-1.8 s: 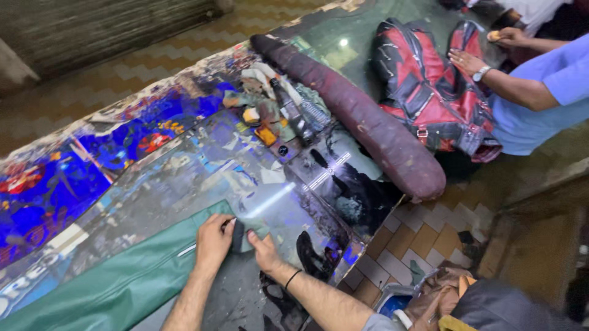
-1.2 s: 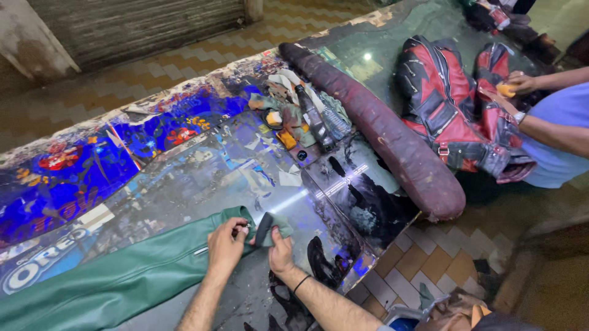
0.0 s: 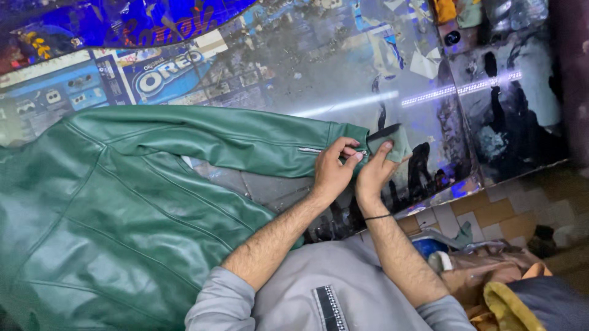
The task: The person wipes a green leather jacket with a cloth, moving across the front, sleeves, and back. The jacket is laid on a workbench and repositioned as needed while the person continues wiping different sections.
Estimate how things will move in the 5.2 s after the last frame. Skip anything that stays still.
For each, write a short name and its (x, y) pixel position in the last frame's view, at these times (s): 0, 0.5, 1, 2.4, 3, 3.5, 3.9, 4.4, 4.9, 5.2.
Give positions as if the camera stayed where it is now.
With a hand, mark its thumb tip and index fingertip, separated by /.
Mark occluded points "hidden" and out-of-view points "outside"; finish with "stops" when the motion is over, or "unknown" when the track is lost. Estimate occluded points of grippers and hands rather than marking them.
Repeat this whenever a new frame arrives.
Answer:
green leather jacket: (120, 198) (128, 186) (123, 187) (146, 193) (143, 201) (151, 190) (163, 195) (161, 190) (157, 195) (162, 201)
folded pale green wiping cloth: (388, 142) (399, 142) (387, 115) (391, 159) (455, 117) (397, 213) (372, 201) (374, 197) (376, 198) (393, 194)
left hand: (360, 155)/(355, 144) (353, 163)/(349, 152) (357, 167)/(357, 160) (329, 174)/(327, 157) (341, 110)/(343, 108) (340, 180)/(350, 166) (364, 165)/(375, 152) (366, 151)/(372, 151) (369, 163)/(379, 150) (369, 170)/(378, 135)
right hand: (389, 140)/(407, 139) (391, 147)/(414, 149) (385, 117)/(401, 113) (394, 161)/(383, 150) (448, 115)/(433, 103) (392, 215)/(397, 203) (366, 202)/(371, 192) (367, 198)/(372, 184) (368, 197)/(374, 184) (382, 197)/(378, 183)

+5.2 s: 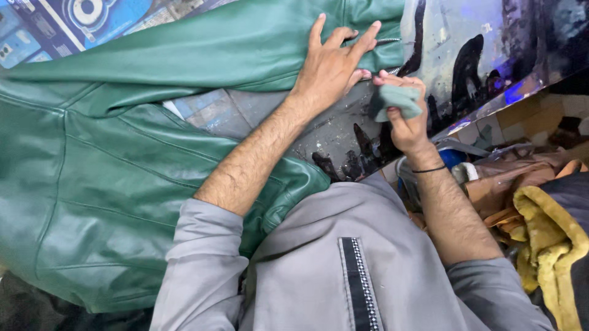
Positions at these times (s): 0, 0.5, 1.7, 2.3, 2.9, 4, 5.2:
green leather jacket: (120, 156) (111, 172) (108, 189) (110, 186) (105, 192) (106, 201) (102, 188)
folded pale green wiping cloth: (397, 101) (412, 52) (369, 61) (383, 51) (344, 69) (358, 49) (392, 51)
left hand: (365, 75)/(375, 22) (366, 74)/(372, 12) (355, 74)/(357, 2) (334, 56)/(342, 39) (323, 46)/(322, 7) (320, 41)/(319, 2) (322, 46)/(323, 6)
right hand: (383, 107)/(377, 90) (412, 47)/(427, 43) (394, 58)/(369, 55) (412, 58)/(383, 45) (362, 70)/(335, 61) (369, 55)/(347, 45) (399, 63)/(380, 37)

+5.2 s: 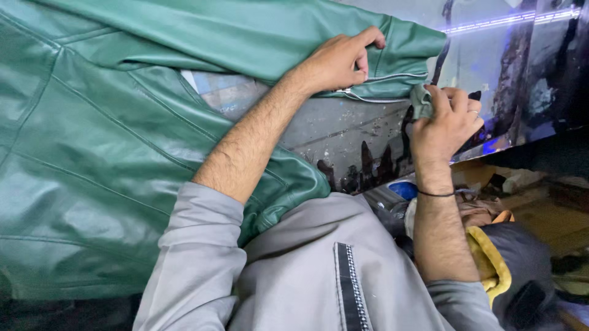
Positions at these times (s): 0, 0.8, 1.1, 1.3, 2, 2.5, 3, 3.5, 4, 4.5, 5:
green leather jacket: (115, 124) (122, 106) (109, 105) (105, 114) (46, 183) (82, 117) (98, 108) (143, 143) (109, 156) (159, 140) (202, 131)
folded pale green wiping cloth: (421, 101) (434, 90) (447, 105) (435, 91) (439, 71) (424, 68) (400, 35) (443, 49) (491, 111) (550, 187) (546, 143)
left hand: (364, 75)/(380, 44) (360, 76)/(380, 48) (321, 106)/(327, 88) (264, 97)/(257, 80) (96, 68)/(82, 53) (30, 19)/outside outside outside (28, 13)/outside (220, 24)/outside (365, 111)/(387, 64)
right hand: (422, 112)/(416, 86) (434, 90)/(445, 88) (442, 102)/(441, 89) (425, 98)/(418, 87) (445, 73)/(433, 62) (424, 68)/(421, 60) (403, 39)/(407, 28) (440, 47)/(436, 31) (460, 67)/(462, 59) (556, 200)/(550, 179) (562, 151)/(547, 129)

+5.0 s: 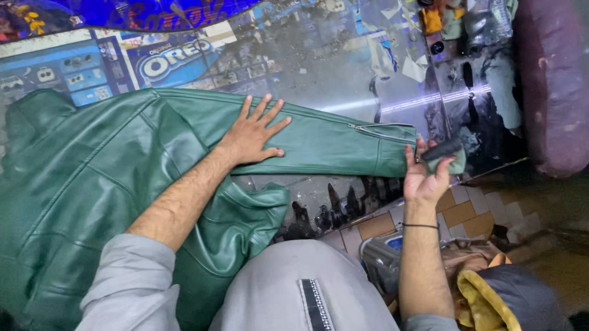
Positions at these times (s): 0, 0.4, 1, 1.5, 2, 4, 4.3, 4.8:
green leather jacket: (138, 184) (140, 175) (162, 177) (186, 170) (194, 175) (139, 200) (128, 213) (135, 198)
folded pale green wiping cloth: (445, 156) (437, 179) (438, 177) (489, 143) (492, 117) (434, 164) (361, 147) (368, 138)
left hand: (283, 155)/(290, 118) (361, 179)/(372, 160) (381, 174)/(386, 148) (396, 197)/(397, 160) (396, 203)/(402, 165) (234, 188)/(231, 164) (231, 233)/(214, 215) (35, 302)/outside
right hand: (456, 159)/(441, 145) (443, 183)/(436, 170) (435, 180)/(419, 173) (482, 144)/(493, 138) (490, 115)/(501, 112) (424, 156)/(427, 150) (365, 142)/(367, 136) (374, 139)/(374, 133)

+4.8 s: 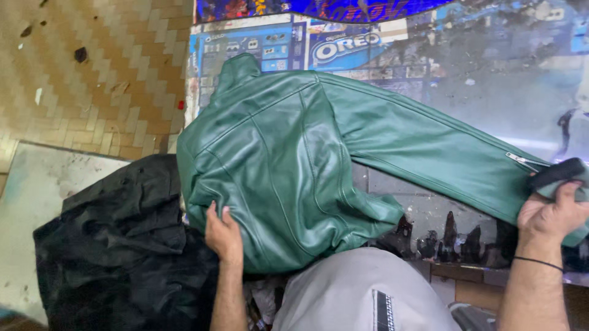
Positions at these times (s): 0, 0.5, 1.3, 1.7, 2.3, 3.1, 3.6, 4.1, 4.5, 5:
green leather jacket: (290, 161) (273, 148) (280, 148) (281, 164) (319, 164) (313, 150) (321, 146) (311, 154) (314, 164) (305, 172)
folded pale green wiping cloth: (561, 178) (566, 176) outside outside outside outside outside outside (498, 125) (473, 115)
left hand: (224, 206)/(209, 200) (162, 112)/(151, 107) (317, 113)/(315, 101) (307, 142)/(299, 136) (341, 122)/(350, 104) (443, 196)/(468, 158) (447, 163)/(450, 125) (446, 148)/(470, 129) (414, 190)/(415, 193) (374, 167)/(369, 161)
right hand: (572, 183)/(574, 174) (574, 181)/(577, 173) outside outside outside outside outside outside (520, 125)/(488, 120) (492, 110)/(466, 106)

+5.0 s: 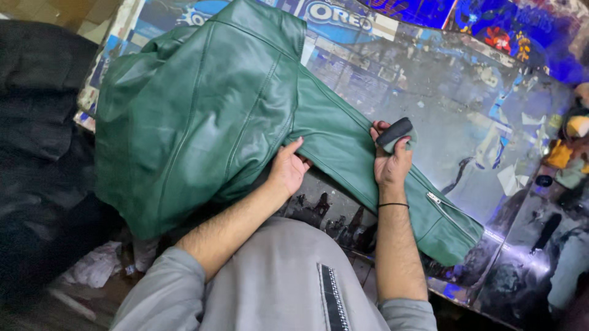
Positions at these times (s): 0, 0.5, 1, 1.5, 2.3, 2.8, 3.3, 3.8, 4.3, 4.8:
green leather jacket: (230, 115) (230, 120) (230, 125) (220, 118) (241, 102) (261, 99) (271, 97) (265, 97) stops
folded pale green wiping cloth: (397, 135) (392, 139) (399, 138) (428, 185) (490, 253) (444, 266) (432, 237) (434, 230) (411, 245) (448, 241)
left hand: (300, 142)/(297, 135) (262, 141)/(274, 124) (346, 176)/(356, 148) (326, 136)/(319, 99) (359, 191)/(384, 167) (393, 226)/(420, 204) (389, 230)/(424, 200) stops
right hand: (411, 138)/(395, 125) (405, 137)/(388, 124) (411, 144)/(392, 128) (437, 195)/(421, 173) (499, 265)/(493, 237) (444, 264)/(456, 265) (434, 235)/(443, 241) (438, 233)/(448, 236) (420, 248)/(429, 252) (441, 233)/(451, 239)

